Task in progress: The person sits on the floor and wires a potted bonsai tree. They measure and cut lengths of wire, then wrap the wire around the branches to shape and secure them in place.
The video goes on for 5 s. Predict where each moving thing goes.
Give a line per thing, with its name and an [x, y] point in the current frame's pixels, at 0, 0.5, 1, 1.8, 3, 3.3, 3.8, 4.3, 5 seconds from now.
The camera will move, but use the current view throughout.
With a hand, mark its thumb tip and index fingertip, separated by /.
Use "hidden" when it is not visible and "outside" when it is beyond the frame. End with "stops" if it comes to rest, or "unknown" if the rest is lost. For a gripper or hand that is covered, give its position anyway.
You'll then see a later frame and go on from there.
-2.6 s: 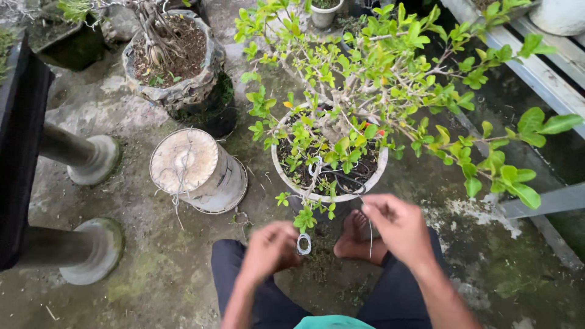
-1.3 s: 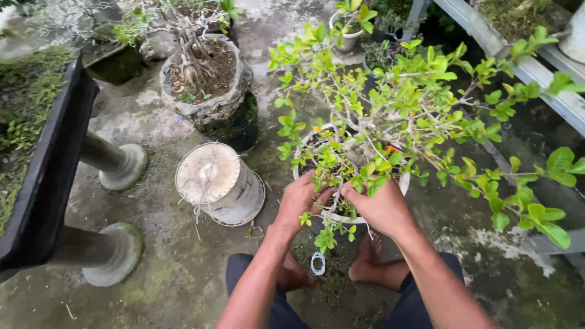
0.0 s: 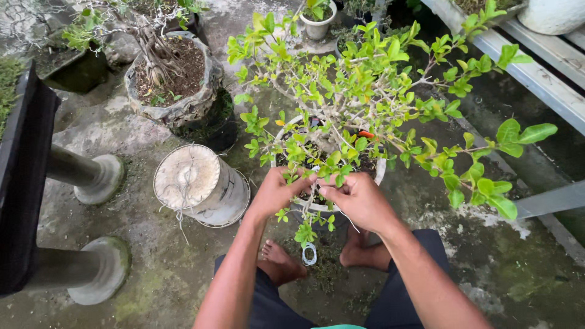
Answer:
thin silver wire piece: [324, 192] [314, 187] [316, 189] [318, 187] [317, 188] [314, 193] [314, 195] [314, 196] [312, 200]
left hand: [314, 176]/[311, 187] [314, 175]/[311, 182] [315, 176]/[314, 184] [309, 175]/[311, 170] [308, 177]/[309, 179] [315, 177]/[313, 181] [307, 176]/[311, 181] [319, 178]/[310, 185] [318, 176]/[299, 177]
right hand: [323, 192]/[316, 184] [324, 181]/[324, 188] [333, 204]/[325, 193] [332, 199]/[326, 192] [330, 210]/[324, 196] [326, 219]/[316, 206] [335, 220]/[324, 208] [330, 223]/[317, 211] [324, 224]/[317, 217]

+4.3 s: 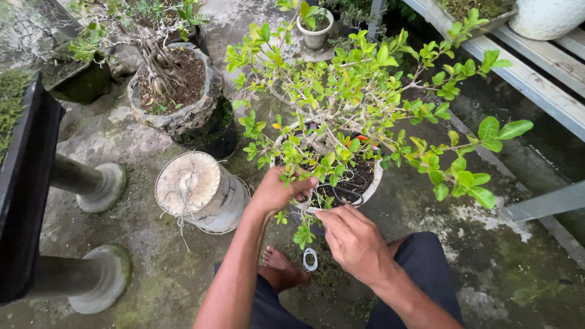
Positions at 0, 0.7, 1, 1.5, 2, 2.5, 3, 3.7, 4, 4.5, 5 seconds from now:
thin silver wire piece: [313, 198] [311, 203] [312, 203] [310, 200] [313, 196] [317, 191] [313, 201] [315, 204] [317, 204] [325, 195] [323, 203]
left hand: [317, 181]/[309, 188] [317, 179]/[298, 181] [316, 180]/[300, 180] [317, 181]/[302, 185] [317, 182]/[309, 186] [318, 183]/[314, 187] [320, 184]/[314, 187] [316, 194]/[308, 187] [317, 195]/[312, 186] stops
right hand: [328, 224]/[316, 212] [323, 225]/[316, 219] [326, 225]/[317, 211] [325, 221]/[312, 203] [324, 203]/[318, 200] [342, 191]/[338, 191] [326, 225]/[322, 221] [324, 226]/[319, 221] [334, 221]/[327, 217] [342, 197]/[338, 194] [341, 212]/[335, 211]

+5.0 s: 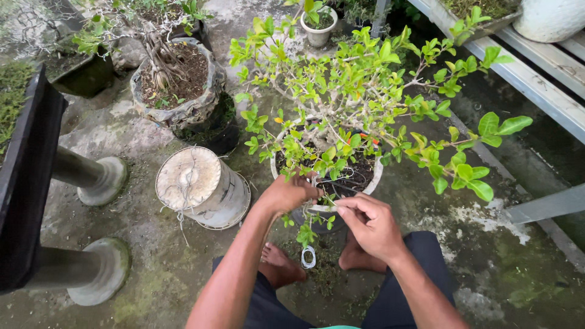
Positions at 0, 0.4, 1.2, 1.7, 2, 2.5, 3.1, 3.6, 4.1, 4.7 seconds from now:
thin silver wire piece: [323, 199] [317, 194] [322, 186] [317, 197] [324, 185] [321, 197] [322, 191] [315, 189] stops
left hand: [318, 193]/[314, 179] [316, 178]/[313, 181] [315, 177]/[310, 185] [314, 178]/[310, 183] [316, 178]/[311, 184] [315, 179]/[310, 184] [310, 178]/[309, 178] [307, 184]/[301, 192] [310, 182]/[309, 180] [312, 188]/[315, 184]
right hand: [340, 209]/[334, 207] [340, 206]/[334, 202] [345, 191]/[334, 186] [332, 218]/[330, 226] [350, 189]/[341, 191] [338, 215]/[332, 220] [346, 210]/[343, 206] [336, 199]/[331, 198] [331, 198]/[326, 199] [329, 195]/[321, 192]

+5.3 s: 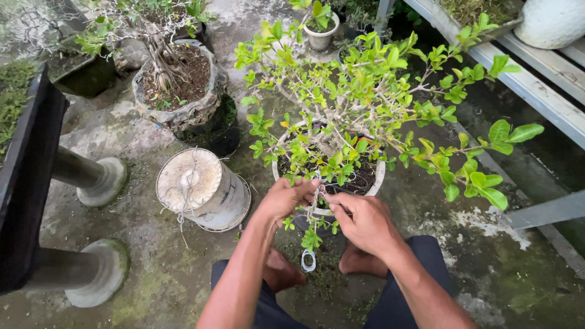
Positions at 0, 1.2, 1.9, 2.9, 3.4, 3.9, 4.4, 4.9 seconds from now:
thin silver wire piece: [319, 193] [318, 191] [316, 190] [317, 189] [318, 189] [323, 198] [324, 194] [314, 207]
right hand: [334, 205]/[323, 201] [327, 188]/[328, 191] [323, 175]/[342, 188] [319, 180]/[323, 182] [318, 178]/[319, 178] [346, 212]/[343, 213] [355, 205]/[345, 202] [326, 223]/[315, 217]

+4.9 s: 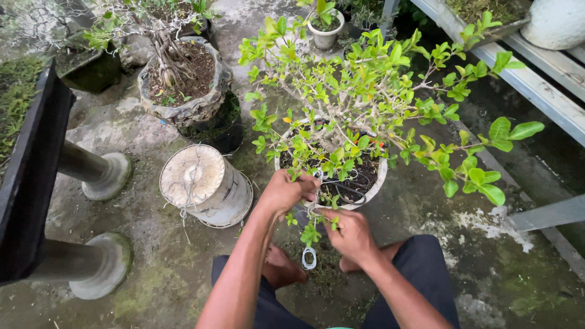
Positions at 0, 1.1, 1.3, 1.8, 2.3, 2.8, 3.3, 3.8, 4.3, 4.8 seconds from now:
thin silver wire piece: [316, 203] [325, 198] [326, 188] [323, 202] [328, 200] [332, 193] [331, 203] [332, 200] [323, 193] [320, 192]
left hand: [317, 184]/[317, 183] [323, 192]/[318, 185] [324, 193]/[321, 185] [326, 196]/[318, 186] [326, 199]/[316, 184] [324, 197]/[316, 179] [327, 200]/[319, 176] [327, 194]/[319, 176] [322, 185]/[320, 189] [321, 182]/[315, 190]
right hand: [327, 220]/[317, 214] [335, 207]/[335, 208] [343, 183]/[344, 186] [333, 215]/[337, 219] [339, 205]/[333, 203] [352, 191]/[348, 190] [343, 212]/[338, 209] [347, 212]/[342, 205] [331, 195]/[328, 195] [327, 196]/[322, 195]

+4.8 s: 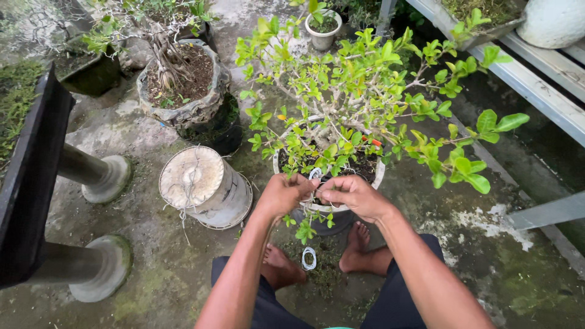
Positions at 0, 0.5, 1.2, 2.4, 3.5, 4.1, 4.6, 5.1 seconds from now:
thin silver wire piece: [316, 191] [318, 191] [321, 187] [317, 195] [317, 207] [316, 203] [311, 203] [312, 199]
left hand: [316, 182]/[311, 190] [318, 182]/[312, 191] [315, 184]/[313, 190] [317, 185]/[313, 192] [323, 187]/[319, 194] [319, 184]/[318, 192] [302, 195]/[305, 199] [287, 187]/[300, 195]
right hand: [323, 195]/[318, 195] [326, 192]/[326, 195] [332, 188]/[331, 190] [326, 189]/[329, 193] [337, 215]/[340, 214] [339, 210]/[349, 219] [368, 206]/[366, 212] [351, 174]/[358, 168]

